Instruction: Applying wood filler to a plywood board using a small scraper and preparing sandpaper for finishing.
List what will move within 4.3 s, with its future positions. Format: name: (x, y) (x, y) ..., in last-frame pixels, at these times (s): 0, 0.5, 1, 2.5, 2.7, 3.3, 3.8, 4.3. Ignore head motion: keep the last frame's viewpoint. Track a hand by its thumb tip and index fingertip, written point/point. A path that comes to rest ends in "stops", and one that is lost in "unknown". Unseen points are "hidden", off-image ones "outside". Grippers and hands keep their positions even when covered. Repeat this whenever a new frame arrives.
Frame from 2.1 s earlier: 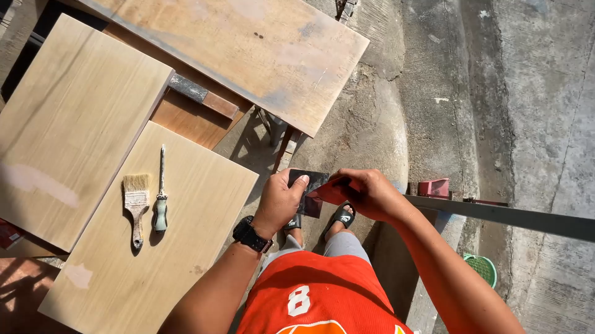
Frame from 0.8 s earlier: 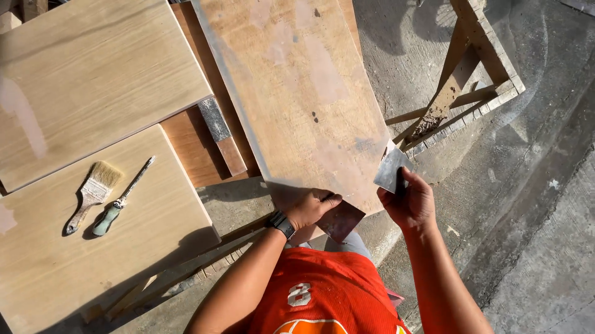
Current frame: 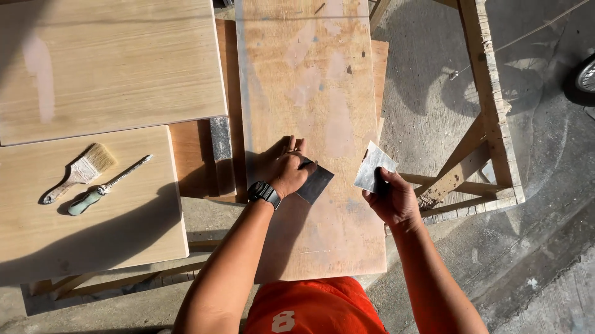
dark square metal scraper: (313, 181) (316, 205) (326, 166) (298, 194) (300, 197) (299, 192) stops
square metal scraper with filler on its edge: (375, 169) (380, 144) (373, 135) outside outside outside outside (304, 27)
left hand: (316, 165)/(311, 162) (317, 186)/(310, 200) (326, 147)/(324, 143) (289, 184)/(291, 195) (291, 189)/(293, 194) (291, 186)/(294, 195) (288, 183)/(292, 192) (288, 182)/(288, 195)
right hand: (378, 170)/(381, 168) (378, 144)/(382, 142) (374, 133)/(381, 139) outside outside outside outside (324, 31)/(300, 27)

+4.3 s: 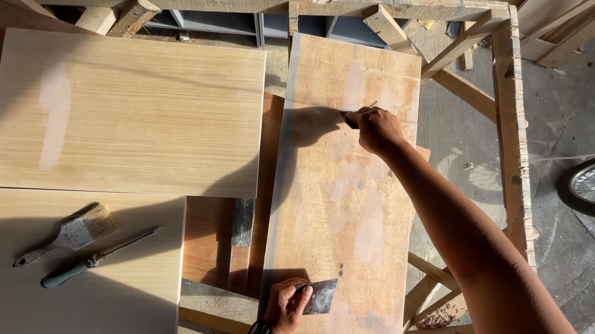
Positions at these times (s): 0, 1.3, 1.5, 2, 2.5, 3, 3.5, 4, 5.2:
square metal scraper with filler on its edge: (351, 119) (323, 69) (320, 81) (317, 129) (324, 75) (315, 67) (314, 130) (334, 96) (324, 219)
left hand: (310, 287)/(306, 299) (309, 289)/(309, 299) (309, 289)/(309, 300) (310, 287)/(309, 296) (311, 288)/(312, 294) (312, 288)/(312, 293) (311, 286)/(312, 293) (311, 285)/(304, 300) (306, 276)/(291, 293)
right hand: (372, 129)/(347, 117) (343, 80)/(317, 68) (341, 93)/(333, 83) (336, 141)/(316, 125) (345, 87)/(319, 71) (336, 77)/(311, 67) (333, 143)/(311, 126) (350, 106)/(327, 94) (330, 225)/(320, 208)

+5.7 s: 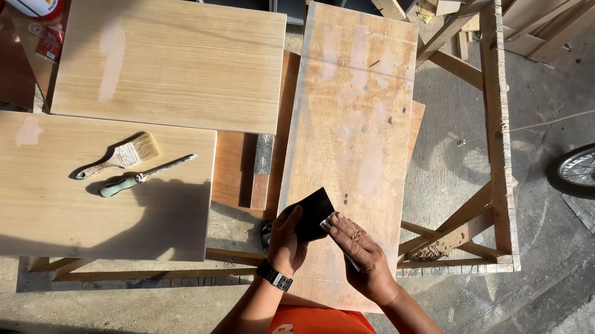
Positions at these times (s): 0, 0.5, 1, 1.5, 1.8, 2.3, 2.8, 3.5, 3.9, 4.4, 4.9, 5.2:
dark square metal scraper: (311, 215) (310, 241) (298, 227) (293, 236) (297, 223) (277, 252) (285, 230) (307, 316) outside outside (225, 333) outside
square metal scraper with filler on its edge: (338, 241) (334, 254) (337, 233) (315, 263) (362, 230) (371, 213) (375, 233) (370, 274) (334, 274) (290, 246) (277, 254) (284, 266)
left hand: (298, 206)/(306, 204) (297, 227)/(301, 230) (290, 214)/(294, 213) (282, 222)/(287, 223) (290, 208)/(291, 210) (274, 232)/(271, 239) (287, 202)/(293, 223) (313, 288)/(312, 292) (291, 313)/(288, 322) (250, 311)/(251, 324) (224, 306)/(229, 315) (225, 308)/(227, 319)
right hand: (342, 243)/(330, 230) (341, 258)/(330, 240) (351, 241)/(328, 227) (329, 265)/(306, 254) (372, 237)/(359, 223) (375, 220)/(374, 221) (376, 233)/(377, 232) (370, 273)/(370, 269) (337, 277)/(334, 270) (295, 253)/(287, 244) (285, 259)/(274, 246) (292, 281)/(276, 256)

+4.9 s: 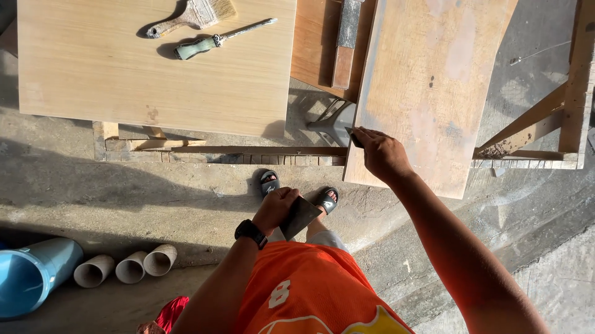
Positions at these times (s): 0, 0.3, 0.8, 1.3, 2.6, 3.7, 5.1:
dark square metal scraper: (298, 216) (298, 219) (294, 221) (293, 222) (295, 220) (338, 212) (340, 202)
square metal scraper with filler on its edge: (356, 138) (357, 155) (368, 143) (360, 156) (355, 149) (367, 130) (363, 124)
left hand: (297, 192)/(300, 202) (296, 196)/(296, 207) (292, 195)/(293, 207) (292, 198)/(294, 209) (290, 196)/(294, 207) (325, 190)/(332, 196) (319, 184)/(328, 189)
right hand: (366, 143)/(354, 131) (365, 171)/(350, 145) (381, 157)/(368, 130) (369, 170)/(349, 146) (366, 154)/(341, 150) (381, 131)/(354, 137) (377, 121)/(356, 139)

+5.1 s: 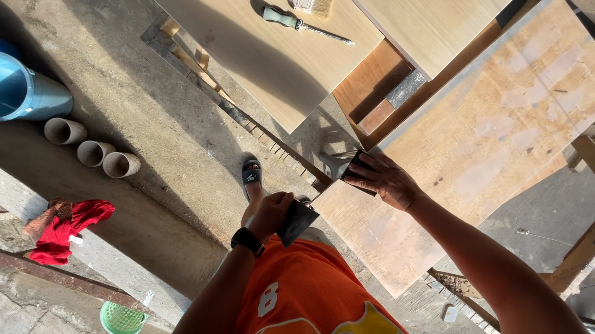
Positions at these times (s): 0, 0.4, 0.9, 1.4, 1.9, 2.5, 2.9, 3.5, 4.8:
dark square metal scraper: (296, 222) (291, 220) (291, 215) (274, 200) (260, 197) (265, 191) (262, 193) (271, 170) (285, 187)
square metal scraper with filler on its edge: (361, 173) (385, 162) (351, 202) (370, 189) (351, 187) (372, 176) (358, 182) (316, 223) (289, 221)
left hand: (291, 194)/(295, 204) (286, 194)/(289, 204) (289, 187)/(292, 197) (276, 172)/(276, 183) (264, 172)/(265, 183) (273, 167)/(269, 179) (271, 170)/(266, 181) (278, 156)/(272, 156) (300, 188)/(303, 181)
right hand: (374, 179)/(347, 179) (399, 176)/(374, 156) (358, 220)/(345, 190) (383, 212)/(367, 181) (343, 200)/(337, 193) (375, 198)/(376, 169) (359, 202)/(361, 174) (309, 226)/(316, 214) (288, 226)/(300, 207)

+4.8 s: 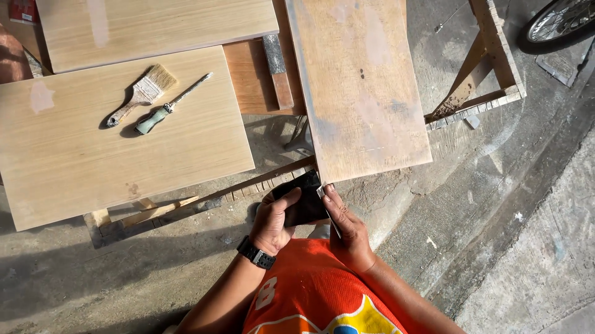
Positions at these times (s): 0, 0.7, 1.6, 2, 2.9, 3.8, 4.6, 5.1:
dark square metal scraper: (300, 199) (303, 197) (357, 209) (364, 201) (353, 204) (356, 208) (353, 204) (361, 195)
square metal scraper with filler on its edge: (328, 212) (347, 193) (385, 157) (385, 171) (394, 165) (383, 155) (384, 170) (425, 193)
left hand: (307, 187)/(303, 182) (302, 186)/(305, 186) (356, 210)/(355, 208) (365, 198)/(365, 196) (349, 205)/(350, 203) (354, 200)/(355, 201) (355, 199)/(355, 198) (362, 186)/(358, 186)
right hand: (332, 215)/(323, 197) (352, 196)/(335, 185) (395, 162)/(379, 158) (395, 179)/(376, 169) (403, 170)/(383, 169) (390, 160)/(369, 158) (392, 179)/(372, 169) (424, 203)/(422, 185)

